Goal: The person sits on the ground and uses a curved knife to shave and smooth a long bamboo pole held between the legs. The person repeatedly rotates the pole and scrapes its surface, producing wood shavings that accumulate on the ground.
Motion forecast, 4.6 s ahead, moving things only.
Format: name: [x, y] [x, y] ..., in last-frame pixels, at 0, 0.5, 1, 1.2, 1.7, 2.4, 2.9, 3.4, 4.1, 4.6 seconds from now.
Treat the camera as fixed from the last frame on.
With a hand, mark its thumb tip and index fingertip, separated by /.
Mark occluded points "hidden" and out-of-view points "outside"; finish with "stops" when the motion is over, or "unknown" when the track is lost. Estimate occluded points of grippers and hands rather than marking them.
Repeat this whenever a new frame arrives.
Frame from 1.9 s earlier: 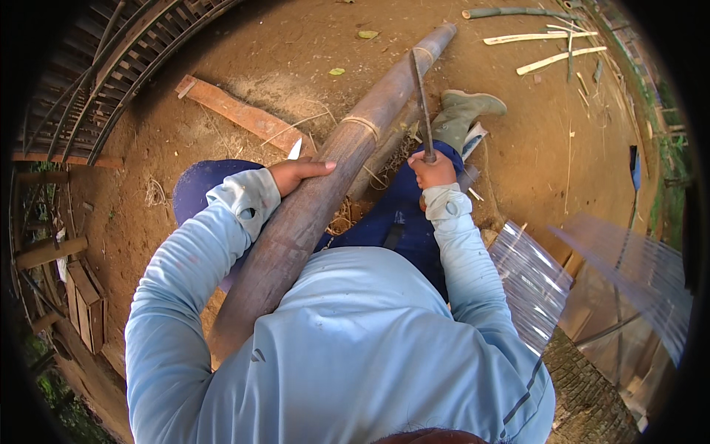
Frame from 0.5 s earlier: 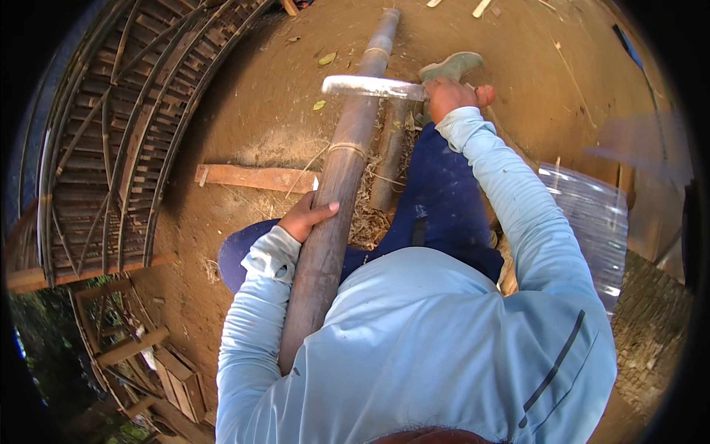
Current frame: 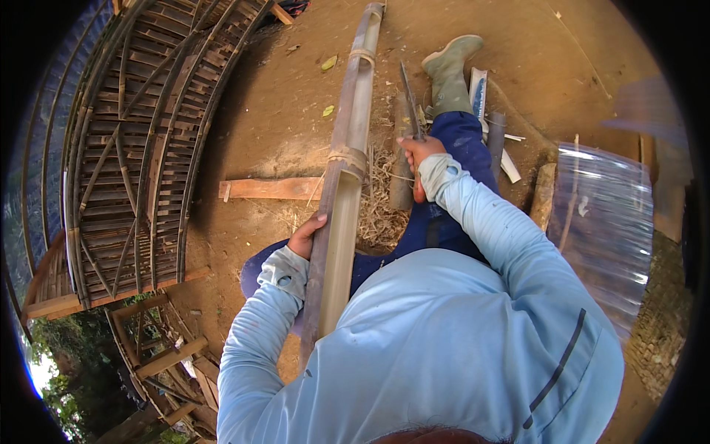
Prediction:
long brown bamboo pole: [346, 164] [346, 167] [337, 170] [338, 170] [341, 167] [343, 165] [340, 166] [331, 174] [332, 177] [339, 168]
long curved machete knife: [413, 113] [396, 141] [400, 141] [400, 141] [401, 143] [401, 149] [399, 149] [384, 137] [393, 130] [399, 130]
left hand: [324, 218]/[344, 214] [333, 230]/[332, 206] [314, 239]/[317, 237] [314, 239]/[318, 238] [314, 222]/[332, 220] [316, 212]/[328, 208] [308, 161]/[308, 161] [324, 125]/[331, 121] [321, 126]/[326, 123] [320, 179]/[359, 190]
right hand: [397, 139]/[405, 147] [390, 171]/[400, 178] [391, 172]/[403, 177] [391, 172]/[403, 178] [391, 169]/[403, 183] [392, 173]/[404, 186] [390, 174]/[403, 186] [373, 167]/[383, 175] [377, 160]/[384, 165] [384, 160]/[387, 165]

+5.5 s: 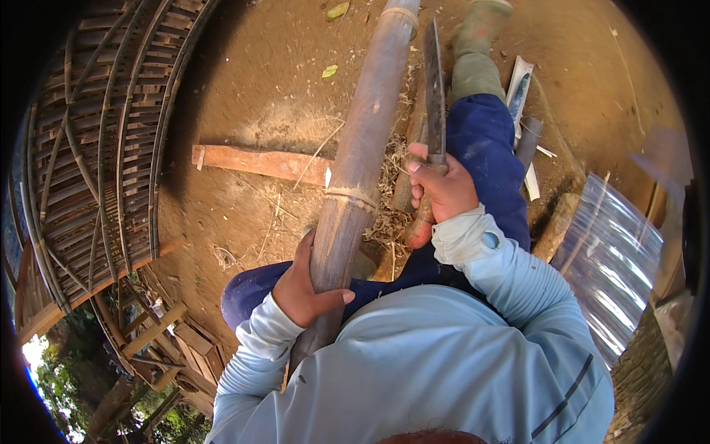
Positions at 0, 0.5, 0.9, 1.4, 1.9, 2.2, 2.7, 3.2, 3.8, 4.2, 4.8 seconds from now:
long brown bamboo pole: [351, 198] [353, 195] [355, 196] [354, 196] [355, 192] [357, 200] [354, 219] [354, 228] [352, 228] [354, 225] [349, 232]
long curved machete knife: [436, 111] [417, 53] [420, 55] [419, 56] [429, 62] [451, 92] [361, 167] [341, 199] [335, 191] [349, 178] [346, 199]
left hand: [348, 298]/[316, 229] [347, 299]/[317, 226] [349, 298]/[316, 225] [347, 287]/[320, 222] [341, 264]/[349, 220] [347, 270]/[348, 221] [342, 294]/[349, 239] [351, 294]/[348, 236] stops
right hand: [409, 163]/[410, 149] [386, 101]/[403, 83] [383, 102]/[406, 84] [384, 103]/[410, 86] [398, 110]/[427, 100] [420, 137]/[435, 126] [418, 219]/[422, 199] [408, 215]/[408, 201] [402, 216]/[402, 204] [406, 201]/[408, 187] [407, 203]/[406, 191]

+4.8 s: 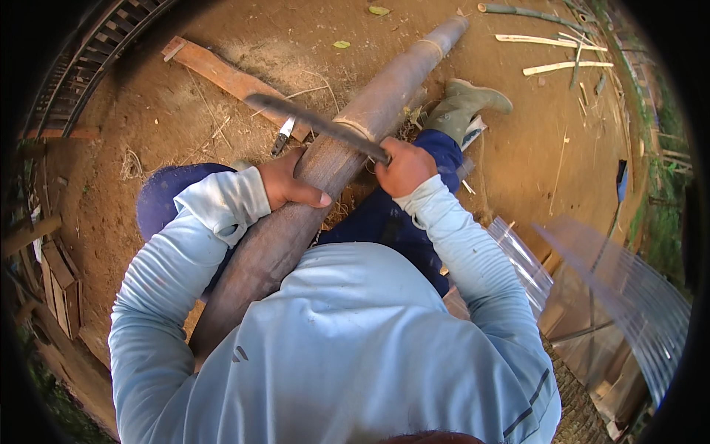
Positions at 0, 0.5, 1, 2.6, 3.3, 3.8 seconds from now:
long curved machete knife: [330, 129] [324, 132] [330, 127] [325, 129] [333, 121] [340, 114]

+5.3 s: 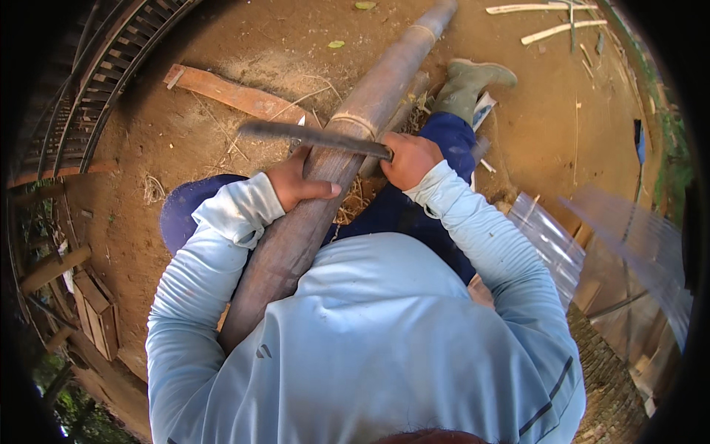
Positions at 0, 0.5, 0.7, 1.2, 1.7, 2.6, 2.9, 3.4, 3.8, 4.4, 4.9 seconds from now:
long curved machete knife: [327, 139] [333, 119] [324, 129] [334, 108] [325, 123] [345, 102] [326, 138] [328, 138] [328, 135] [350, 107] [326, 137]
left hand: [333, 188]/[316, 145] [331, 192]/[323, 156] [332, 189]/[319, 153] [338, 192]/[322, 151] [338, 190]/[321, 147] [333, 195]/[313, 151] [336, 188]/[323, 161] stops
right hand: [386, 157]/[389, 149] [390, 146]/[390, 137] [388, 150]/[387, 139] [392, 140]/[390, 133] [388, 150]/[385, 141] [397, 144]/[393, 133] [393, 150]/[389, 139] [390, 157]/[390, 147] [388, 155]/[390, 145] [397, 145]/[398, 135] [388, 155]/[385, 148]

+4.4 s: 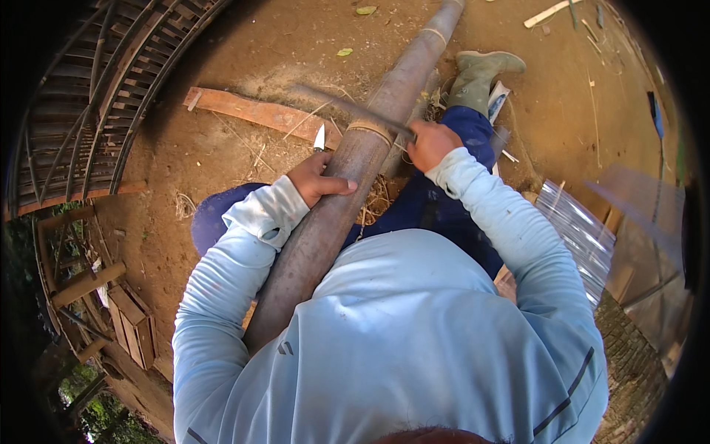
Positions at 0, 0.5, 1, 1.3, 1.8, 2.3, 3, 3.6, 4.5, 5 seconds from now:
long brown bamboo pole: [366, 140] [368, 133] [367, 135] [365, 142] [369, 140] [364, 151] [365, 154] [371, 147] stops
long curved machete knife: [362, 112] [343, 143] [340, 148] [356, 121] [364, 111] [351, 138] [351, 138] [356, 128] [358, 127] [365, 112]
left hand: [352, 187]/[345, 167] [355, 188]/[343, 165] [359, 190]/[344, 160] [359, 190]/[339, 169] [356, 189]/[342, 164] [356, 187]/[343, 165] [360, 184]/[354, 162] [354, 191]/[352, 173] [354, 198]/[356, 182] [354, 200]/[357, 180]
right hand: [412, 143]/[412, 133] [405, 153]/[401, 147] [405, 158]/[402, 147] [410, 150]/[410, 140] [416, 142]/[415, 130] [412, 158]/[410, 146] [411, 158]/[410, 146] [413, 155]/[412, 144] [415, 154]/[414, 144] [417, 148]/[419, 138]

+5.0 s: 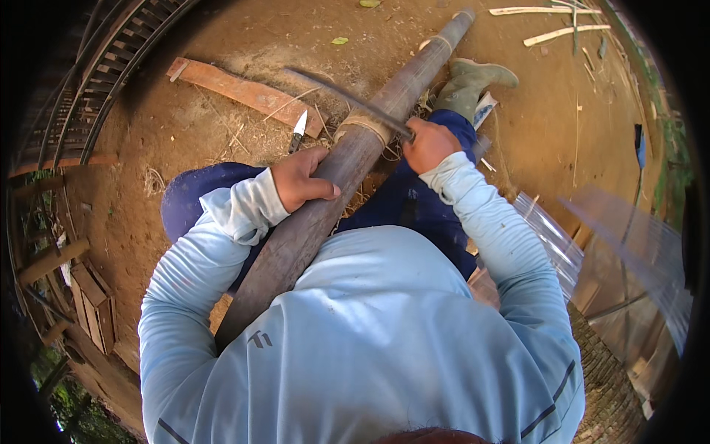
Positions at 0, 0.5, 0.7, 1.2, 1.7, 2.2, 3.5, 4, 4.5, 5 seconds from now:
long brown bamboo pole: [362, 138] [362, 143] [366, 139] [369, 146] [373, 145] [372, 149] [360, 155] [368, 138] stops
long curved machete knife: [357, 102] [349, 121] [354, 116] [347, 120] [364, 114] [352, 122] [338, 133] [336, 139] [330, 148] [327, 149]
left hand: [338, 191]/[341, 170] [340, 191]/[341, 171] [343, 196]/[345, 172] [344, 195]/[343, 177] [350, 199]/[352, 169] [350, 198]/[346, 176] [341, 195]/[344, 169] [343, 194]/[347, 166] [336, 192]/[339, 168] [329, 186]/[339, 151]
right hand: [405, 145]/[408, 136] [405, 153]/[408, 144] [406, 149]/[409, 139] [401, 154]/[404, 142] [411, 152]/[413, 143] [408, 156]/[410, 148] [395, 168]/[394, 157] [398, 164]/[394, 155] [393, 162]/[390, 153] [383, 166]/[383, 156]

